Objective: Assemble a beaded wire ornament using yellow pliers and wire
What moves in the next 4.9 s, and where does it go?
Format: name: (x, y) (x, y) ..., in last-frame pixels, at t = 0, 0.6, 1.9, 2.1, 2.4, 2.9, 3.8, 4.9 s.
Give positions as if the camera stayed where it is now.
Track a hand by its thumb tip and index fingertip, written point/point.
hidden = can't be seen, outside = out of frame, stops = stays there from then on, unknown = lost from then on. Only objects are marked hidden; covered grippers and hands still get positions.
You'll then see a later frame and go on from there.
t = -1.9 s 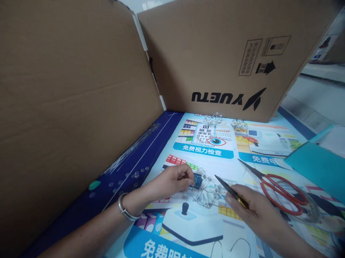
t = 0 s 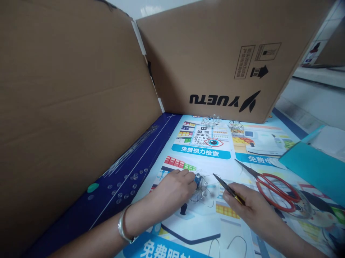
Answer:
yellow-handled pliers: (229, 190) (228, 188) (222, 190) (223, 190) (226, 191) (227, 192) (222, 187) (226, 191)
beaded wire ornament: (200, 189) (200, 188) (202, 189) (203, 190) (205, 191) (206, 192) (203, 190) (204, 192)
left hand: (161, 185)/(159, 190) (161, 185)/(159, 188) (162, 186)/(159, 190) (163, 185)/(160, 189) (165, 186)/(159, 190) (162, 182)/(161, 184) (157, 177)/(158, 179) (160, 187)/(162, 190)
right hand: (195, 193)/(201, 202) (192, 190)/(198, 201) (183, 193)/(189, 203) (185, 193)/(191, 204) (186, 194)/(191, 204) (187, 194)/(192, 205) (190, 194)/(194, 205) (191, 196)/(196, 207)

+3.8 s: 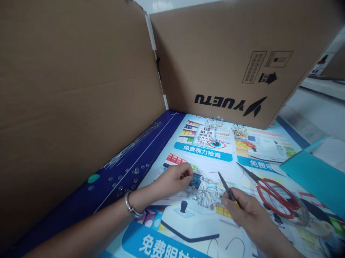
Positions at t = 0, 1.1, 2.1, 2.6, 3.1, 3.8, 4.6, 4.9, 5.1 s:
yellow-handled pliers: (228, 191) (231, 194) (231, 197) (238, 197) (248, 197) (249, 200) (236, 193) stops
beaded wire ornament: (205, 192) (207, 194) (207, 196) (208, 196) (208, 196) (210, 197) (209, 196) stops
left hand: (160, 176)/(161, 178) (163, 186)/(165, 189) (162, 190)/(164, 193) (162, 190)/(165, 194) (162, 189)/(165, 193) (166, 178)/(164, 176) (166, 178)/(166, 183) stops
right hand: (193, 195)/(197, 206) (194, 197)/(198, 208) (196, 199)/(201, 211) (200, 198)/(204, 208) (214, 194)/(221, 204) (213, 206)/(217, 201) (197, 200)/(193, 192) (194, 199)/(194, 206) (194, 200)/(195, 209)

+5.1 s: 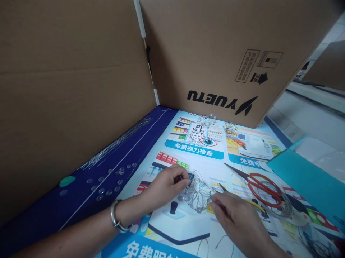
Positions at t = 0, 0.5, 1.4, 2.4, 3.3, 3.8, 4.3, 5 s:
yellow-handled pliers: (226, 191) (226, 191) (226, 191) (238, 203) (239, 200) (237, 198) (238, 195) (239, 177)
beaded wire ornament: (198, 195) (197, 195) (197, 197) (196, 195) (196, 192) (194, 190) stops
left hand: (157, 178)/(156, 182) (157, 179)/(157, 183) (158, 180)/(155, 182) (154, 174)/(153, 177) stops
right hand: (185, 199)/(187, 208) (182, 200)/(186, 207) (181, 205)/(184, 212) (214, 214)/(208, 199) (221, 196)/(204, 183) (220, 207)/(207, 200) (214, 201)/(210, 199) (203, 182)/(206, 182)

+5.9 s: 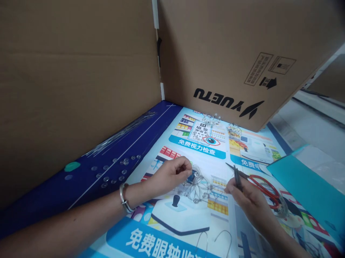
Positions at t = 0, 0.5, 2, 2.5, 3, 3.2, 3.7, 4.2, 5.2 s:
yellow-handled pliers: (238, 183) (232, 188) (230, 187) (232, 189) (233, 185) (232, 188) (232, 196) (231, 195) (230, 200)
beaded wire ornament: (196, 187) (198, 188) (199, 189) (199, 192) (208, 202) (213, 211) (210, 221) (206, 216) (207, 224)
left hand: (159, 170)/(159, 171) (160, 169)/(159, 171) (162, 169)/(161, 173) (163, 171)/(163, 176) (169, 176)/(168, 181) (174, 178)/(170, 184) (174, 182)/(169, 187) (172, 181)/(169, 186) (175, 184)/(172, 189)
right hand: (200, 184)/(199, 189) (197, 189)/(192, 182) (202, 189)/(190, 187) (195, 191)/(194, 189) (191, 186)/(188, 186) (191, 186)/(187, 186) (193, 199)/(189, 192) (193, 200)/(189, 190) (192, 209)/(187, 198)

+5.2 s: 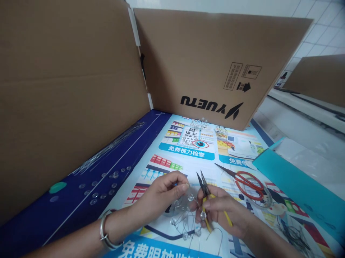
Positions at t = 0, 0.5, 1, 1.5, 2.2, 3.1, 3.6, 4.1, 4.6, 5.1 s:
beaded wire ornament: (187, 216) (185, 215) (186, 219) (187, 219) (187, 219) (190, 220) (190, 221) (187, 213) (186, 213) (183, 208)
right hand: (174, 204)/(171, 196) (176, 206)/(171, 194) (174, 210)/(169, 196) (174, 212)/(168, 197) (171, 216)/(167, 198) (171, 217)/(169, 198) (169, 217)/(168, 200) (169, 210)/(168, 197) (170, 208)/(169, 197) (169, 207)/(169, 194)

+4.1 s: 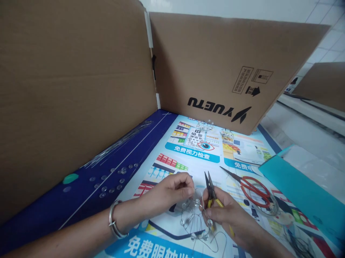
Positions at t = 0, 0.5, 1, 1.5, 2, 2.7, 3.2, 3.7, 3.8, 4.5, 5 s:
beaded wire ornament: (195, 217) (193, 217) (191, 212) (187, 201) (187, 200) (185, 201) stops
left hand: (164, 188)/(161, 192) (163, 187)/(160, 191) (161, 184)/(159, 187) (159, 178)/(157, 181) (158, 179)/(157, 182) (158, 181)/(157, 184) (157, 181)/(156, 184) stops
right hand: (176, 213)/(175, 200) (177, 211)/(176, 199) (176, 209)/(175, 196) (173, 207)/(174, 197) (173, 209)/(172, 200) (172, 208)/(171, 196) stops

